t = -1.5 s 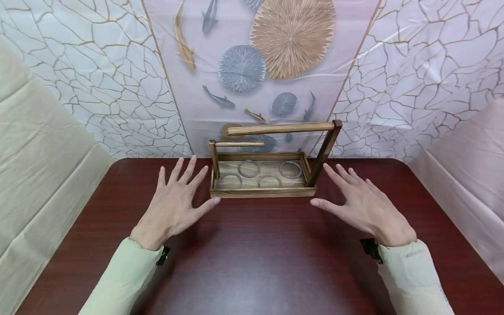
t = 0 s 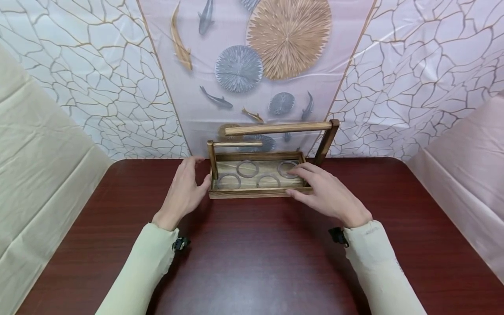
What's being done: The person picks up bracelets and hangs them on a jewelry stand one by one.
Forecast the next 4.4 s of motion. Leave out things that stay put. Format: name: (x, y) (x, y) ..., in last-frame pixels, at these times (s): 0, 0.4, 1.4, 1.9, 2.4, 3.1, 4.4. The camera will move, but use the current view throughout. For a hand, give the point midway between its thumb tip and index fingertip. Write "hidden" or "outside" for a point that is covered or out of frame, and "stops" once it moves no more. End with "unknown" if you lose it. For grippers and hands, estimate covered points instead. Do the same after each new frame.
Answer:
left hand: (212, 166) (217, 162) (222, 155) stops
right hand: (291, 183) (285, 180) (271, 172) (266, 169) (261, 168) (249, 169) (243, 173)

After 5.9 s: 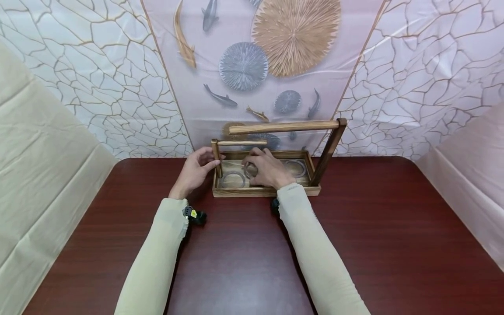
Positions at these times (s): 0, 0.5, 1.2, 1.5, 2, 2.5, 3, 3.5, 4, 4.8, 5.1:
translucent pale lilac bangle: (252, 169) (256, 167) (259, 166) (264, 165) (269, 163) (272, 159) (276, 156) (276, 153) (272, 153) (264, 154) (261, 154)
right hand: (251, 173) (256, 168) (258, 165) (261, 165) (267, 162) (271, 158) (274, 154) (274, 150) (270, 150) (261, 152) (259, 153)

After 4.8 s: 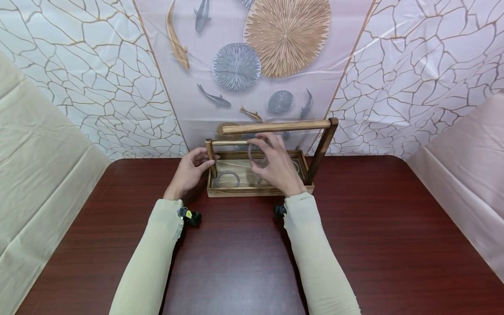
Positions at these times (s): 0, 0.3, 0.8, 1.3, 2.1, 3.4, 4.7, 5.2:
translucent pale lilac bangle: (257, 154) (255, 154) (253, 153) (248, 153) (242, 154) (235, 155) (229, 155) (222, 155)
right hand: (255, 152) (253, 152) (251, 151) (245, 151) (240, 152) (233, 153) (228, 153) (222, 153)

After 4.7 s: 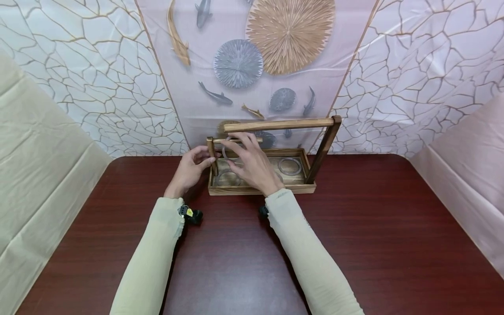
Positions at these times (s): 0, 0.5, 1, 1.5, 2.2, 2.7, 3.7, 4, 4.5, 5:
translucent pale lilac bangle: (230, 153) (223, 153) (221, 152) (220, 150) stops
right hand: (229, 152) (223, 151) (222, 151) (222, 151) (223, 151) (226, 154) (232, 157) (231, 158) (233, 160) (231, 165)

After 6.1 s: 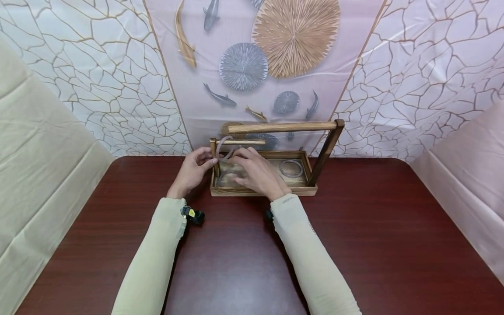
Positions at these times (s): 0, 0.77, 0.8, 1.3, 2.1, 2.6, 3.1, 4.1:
right hand: (233, 170) (234, 172) (234, 172) (236, 176) (229, 179) (230, 181) (231, 180) (236, 177)

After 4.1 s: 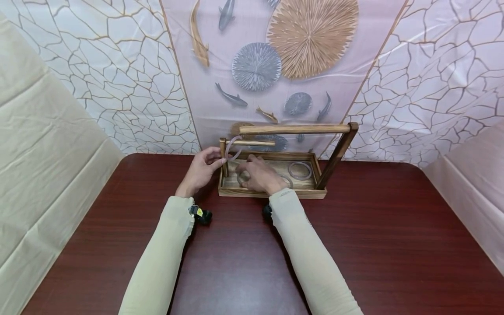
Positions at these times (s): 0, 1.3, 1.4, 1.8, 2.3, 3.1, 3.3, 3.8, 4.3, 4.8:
translucent pale lilac bangle: (247, 178) (252, 173) (253, 173) (255, 172) (260, 170) (269, 168) (271, 167) (274, 164) (278, 161) (283, 159)
right hand: (244, 177) (250, 170) (251, 170) (253, 169) (258, 168) (267, 165) (268, 164) (272, 161) (275, 160) (279, 156)

